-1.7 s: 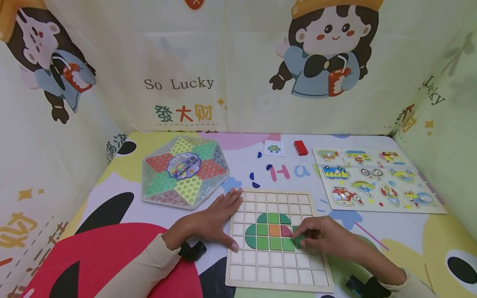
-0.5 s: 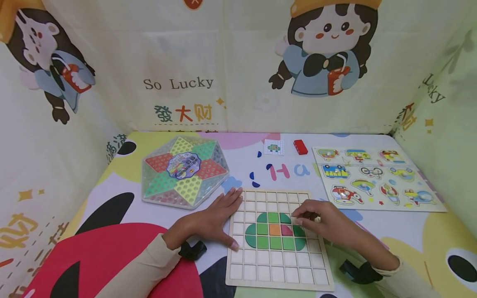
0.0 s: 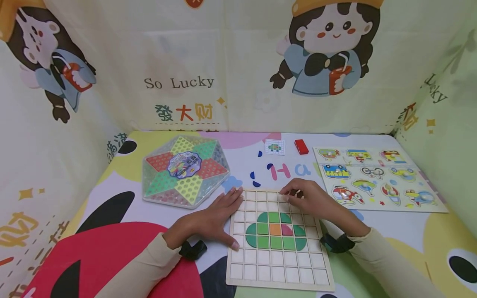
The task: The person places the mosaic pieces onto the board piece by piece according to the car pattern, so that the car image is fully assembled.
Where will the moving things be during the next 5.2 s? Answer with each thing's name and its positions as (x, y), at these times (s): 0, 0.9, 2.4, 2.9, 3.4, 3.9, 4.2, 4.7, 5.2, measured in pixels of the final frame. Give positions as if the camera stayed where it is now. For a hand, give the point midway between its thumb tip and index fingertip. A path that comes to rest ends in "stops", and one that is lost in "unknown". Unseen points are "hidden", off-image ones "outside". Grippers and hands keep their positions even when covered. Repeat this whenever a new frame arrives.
blue semicircle mosaic piece: (269, 166) (269, 166) (278, 170) (282, 175) (282, 176) (281, 175) (280, 179) (285, 189) (290, 196)
right hand: (283, 198) (271, 166) (278, 173) (281, 179) (279, 180) (279, 179) (280, 183) (285, 191) (290, 201)

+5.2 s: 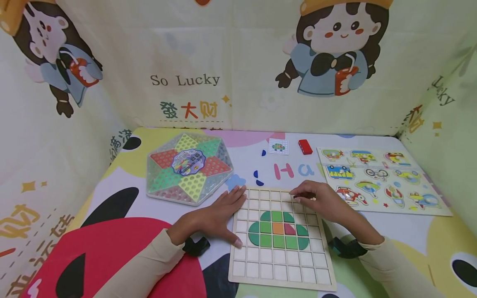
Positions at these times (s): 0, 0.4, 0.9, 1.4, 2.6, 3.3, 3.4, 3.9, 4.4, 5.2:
blue semicircle mosaic piece: (294, 196) (292, 218) (289, 231) (292, 254) (292, 259) stops
right hand: (294, 201) (292, 220) (288, 235) (290, 258) (289, 259) (277, 212) (274, 207) (264, 185) (256, 181) (257, 180)

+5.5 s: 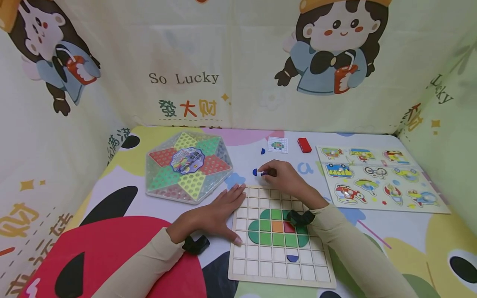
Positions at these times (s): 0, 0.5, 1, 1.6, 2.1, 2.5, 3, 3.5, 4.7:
blue semicircle mosaic piece: (263, 173) (271, 173) (280, 174) (280, 174) (284, 180) (287, 194) (291, 213) (292, 231) (290, 252)
right hand: (261, 176) (267, 178) (275, 178) (279, 178) (285, 183) (287, 197) (291, 215) (292, 235) (289, 255)

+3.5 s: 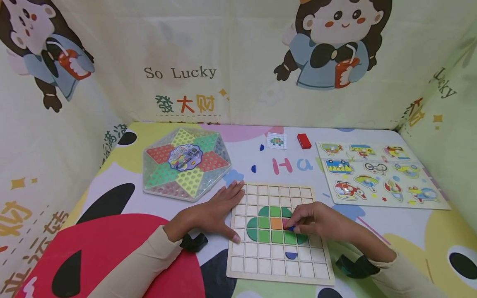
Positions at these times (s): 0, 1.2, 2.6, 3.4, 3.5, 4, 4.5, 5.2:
blue semicircle mosaic piece: (291, 228) (289, 250) stops
blue semicircle mosaic piece: (253, 169) (253, 169) (253, 169) (253, 169) (254, 169) (253, 168) (255, 173) (260, 184)
right hand: (291, 233) (288, 254) (267, 194) (254, 167) (253, 166) (252, 170) (254, 174) (258, 184)

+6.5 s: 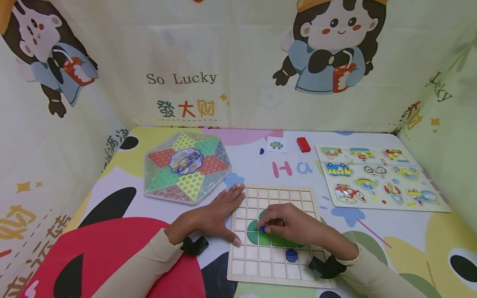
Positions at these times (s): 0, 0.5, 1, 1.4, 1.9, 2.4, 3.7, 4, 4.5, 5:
blue semicircle mosaic piece: (263, 229) (261, 247) (263, 254) stops
right hand: (260, 232) (258, 251) (259, 259) (260, 258) (260, 257) (263, 225) (265, 159) (264, 151) (260, 149) (257, 155)

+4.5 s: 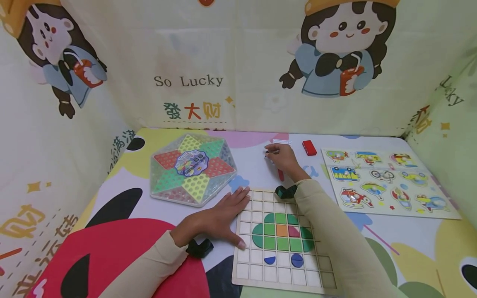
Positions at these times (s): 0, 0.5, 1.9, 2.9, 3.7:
blue semicircle mosaic piece: (268, 153) (266, 155) (270, 173) (268, 220) (270, 250)
right hand: (266, 152) (263, 157) (269, 175) (265, 223) (267, 254)

